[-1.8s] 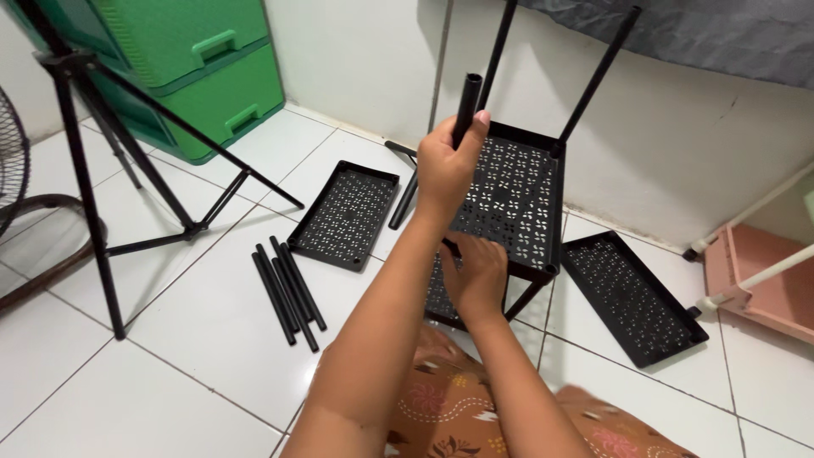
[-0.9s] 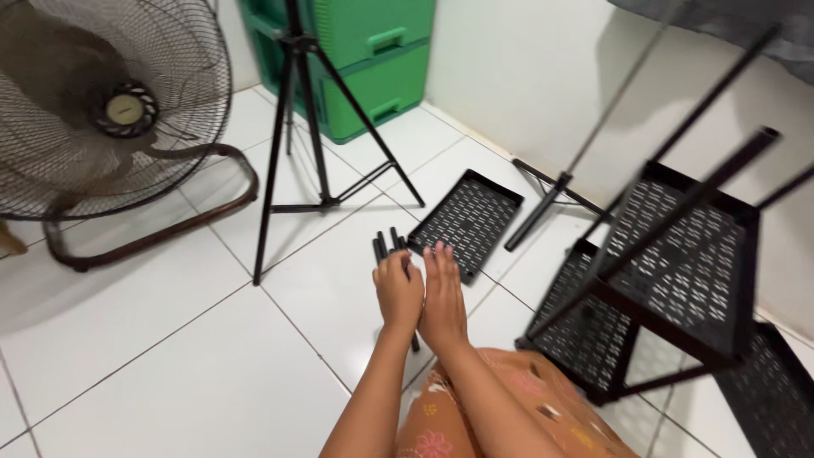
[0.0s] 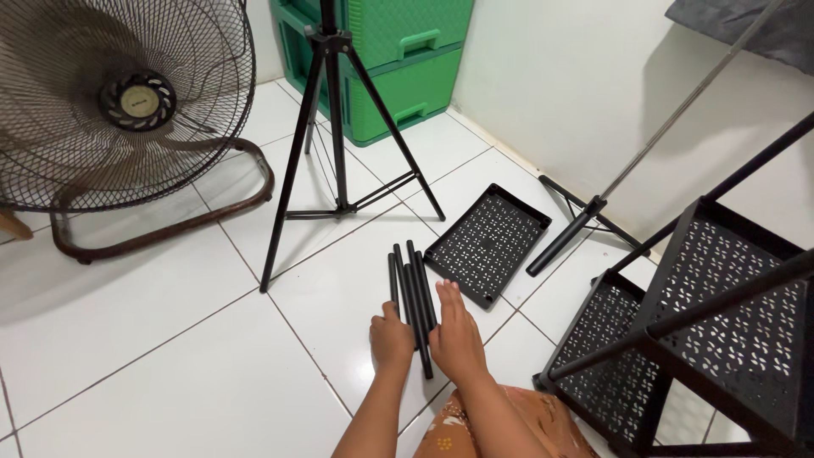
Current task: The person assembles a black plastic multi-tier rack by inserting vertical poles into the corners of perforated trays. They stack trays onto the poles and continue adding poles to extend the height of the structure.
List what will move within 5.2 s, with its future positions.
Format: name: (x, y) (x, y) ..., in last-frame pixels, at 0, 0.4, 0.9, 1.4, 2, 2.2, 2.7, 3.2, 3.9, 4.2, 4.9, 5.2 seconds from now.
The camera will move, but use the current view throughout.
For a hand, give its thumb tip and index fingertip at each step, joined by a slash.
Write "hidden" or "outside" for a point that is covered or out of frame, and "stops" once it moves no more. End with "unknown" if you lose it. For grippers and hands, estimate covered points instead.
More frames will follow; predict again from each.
black plastic pole: (394, 299) (404, 276) (545, 266) outside outside outside outside outside outside outside outside outside
left hand: (398, 324)/(391, 306) (414, 306)/(402, 290) (547, 327)/(537, 293) outside outside outside outside outside outside outside outside outside
right hand: (444, 328)/(441, 283) (442, 323)/(445, 288) (539, 351)/(554, 312) outside outside outside outside outside outside outside outside outside

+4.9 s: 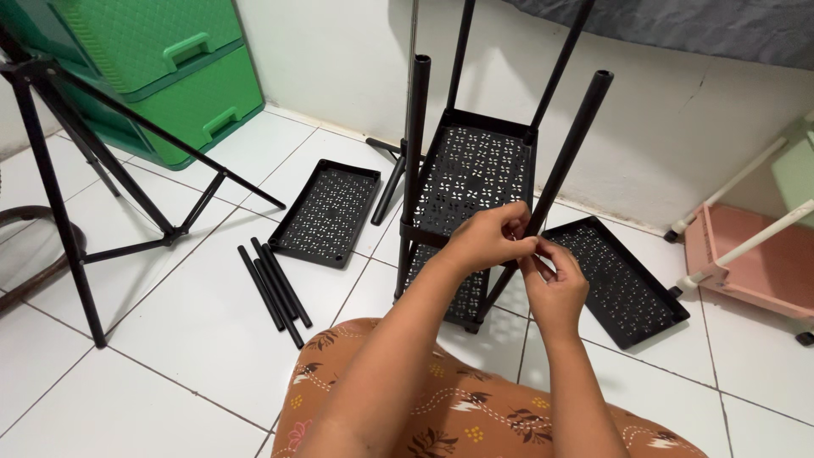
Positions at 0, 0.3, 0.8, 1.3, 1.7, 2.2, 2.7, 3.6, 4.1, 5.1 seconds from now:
black plastic pole: (566, 156) (586, 165) (576, 160) (561, 156) (563, 155) (567, 158) (562, 164) (578, 175) stops
right hand: (522, 253)/(531, 237) (523, 251)/(532, 237) (523, 254)/(533, 238) (522, 253)/(533, 235) (522, 253)/(530, 236) (561, 209)/(601, 183) (542, 146)/(543, 160) (558, 159)/(565, 185) (552, 170)/(570, 195) (555, 166)/(565, 194)

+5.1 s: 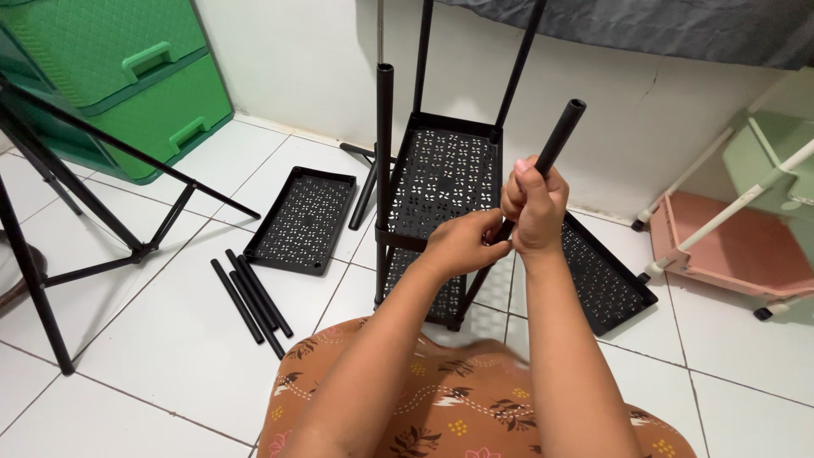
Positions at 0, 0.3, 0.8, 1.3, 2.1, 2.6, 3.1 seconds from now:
black perforated tray: (596, 275) (596, 275) (596, 275) (596, 275) (612, 257) (610, 262) (667, 221)
left hand: (507, 248)/(494, 237) (505, 248)/(493, 237) (511, 249)/(500, 216) (618, 300)/(638, 284) (561, 308)/(562, 294) (586, 271)/(578, 263) (540, 313)/(554, 277)
right hand: (521, 163)/(532, 189) (522, 162)/(530, 189) (525, 170)/(513, 185) (579, 292)/(592, 283) (575, 304)/(580, 299) (596, 270)/(588, 277) (554, 331)/(554, 313)

